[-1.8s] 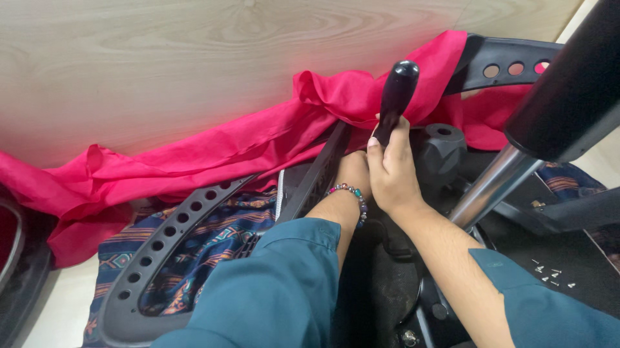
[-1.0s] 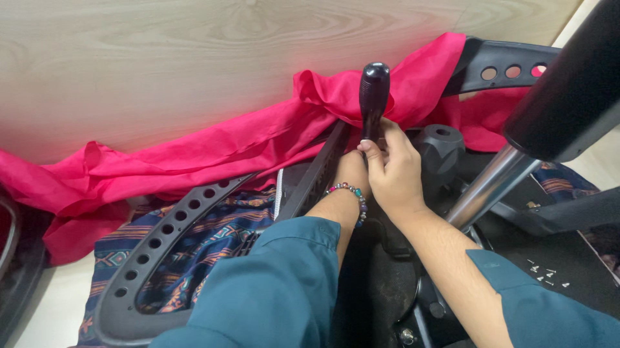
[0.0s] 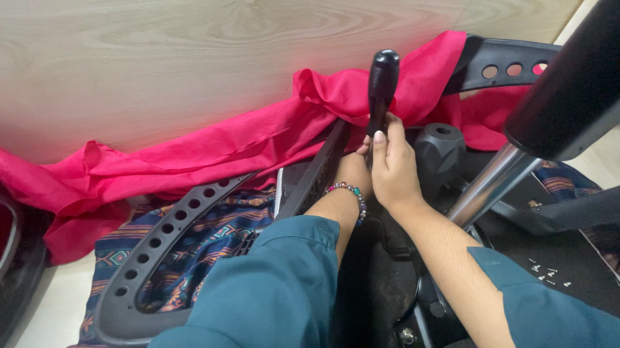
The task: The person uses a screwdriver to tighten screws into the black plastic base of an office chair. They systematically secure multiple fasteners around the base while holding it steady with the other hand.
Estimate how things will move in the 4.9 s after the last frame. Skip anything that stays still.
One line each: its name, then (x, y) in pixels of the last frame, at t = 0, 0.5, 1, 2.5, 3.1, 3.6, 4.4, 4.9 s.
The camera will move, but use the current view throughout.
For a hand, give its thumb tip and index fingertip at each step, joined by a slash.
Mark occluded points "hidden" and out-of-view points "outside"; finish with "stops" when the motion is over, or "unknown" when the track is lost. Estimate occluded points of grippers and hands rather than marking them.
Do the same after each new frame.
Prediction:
black-handled screwdriver: (379, 106) (376, 115) (357, 112) (391, 123) (398, 119) (397, 128) (393, 115) (373, 117)
left hand: (382, 154)/(381, 150) (385, 160)/(384, 155) (385, 150)/(389, 141) (377, 152)/(379, 157) (386, 160)/(379, 162) (379, 156)/(373, 161) (379, 152)/(380, 158) (384, 145)/(395, 150)
right hand: (377, 133)/(376, 117) (363, 140)/(376, 122) (358, 143)/(370, 124) (356, 141)/(390, 123) (358, 143)/(378, 136) (358, 142)/(377, 132) (361, 136)/(388, 115) (355, 146)/(378, 136)

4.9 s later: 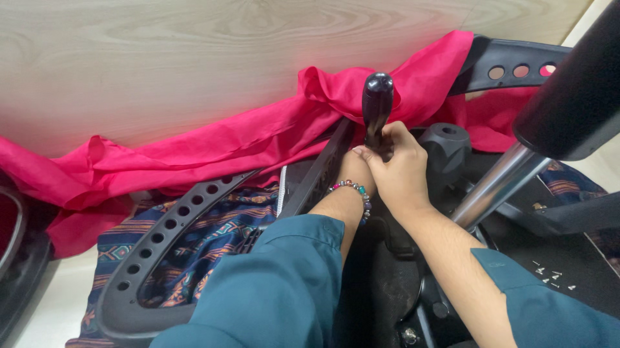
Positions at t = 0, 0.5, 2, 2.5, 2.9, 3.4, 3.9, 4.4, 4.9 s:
black-handled screwdriver: (376, 119) (370, 110) (395, 109) (378, 110) (392, 118) (389, 113) (386, 116) (389, 109) (386, 111)
left hand: (385, 147)/(397, 153) (383, 153)/(379, 157) (383, 159)/(382, 165) (389, 160)/(384, 167) (380, 154)/(385, 157) (387, 156)/(380, 158) (386, 156)/(384, 164) (386, 157)/(382, 163) (380, 160)/(379, 171)
right hand: (358, 148)/(381, 138) (375, 145)/(387, 116) (368, 141)/(393, 112) (378, 142)/(399, 107) (363, 143)/(391, 120) (371, 139)/(389, 122) (363, 140)/(375, 122) (381, 139)/(392, 113) (375, 140)/(390, 113)

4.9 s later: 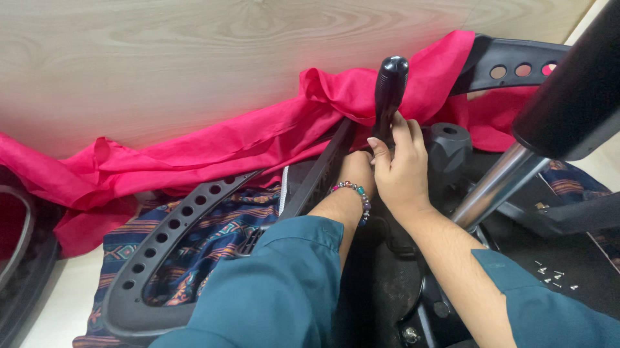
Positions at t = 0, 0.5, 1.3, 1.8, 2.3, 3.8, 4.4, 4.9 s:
black-handled screwdriver: (386, 108) (379, 112) (389, 106) (394, 106) (395, 110) (433, 228) outside (530, 283)
left hand: (381, 158)/(380, 169) (389, 151)/(390, 152) (383, 158)/(381, 164) (383, 159)/(374, 157) (383, 157)/(380, 163) (378, 177)/(368, 166) (388, 173)/(355, 160) (377, 202)/(366, 196)
right hand: (375, 137)/(390, 110) (369, 137)/(384, 117) (376, 136)/(386, 113) (378, 133)/(389, 116) (374, 134)/(380, 119) (406, 211)/(415, 184) outside (523, 286)/(533, 283)

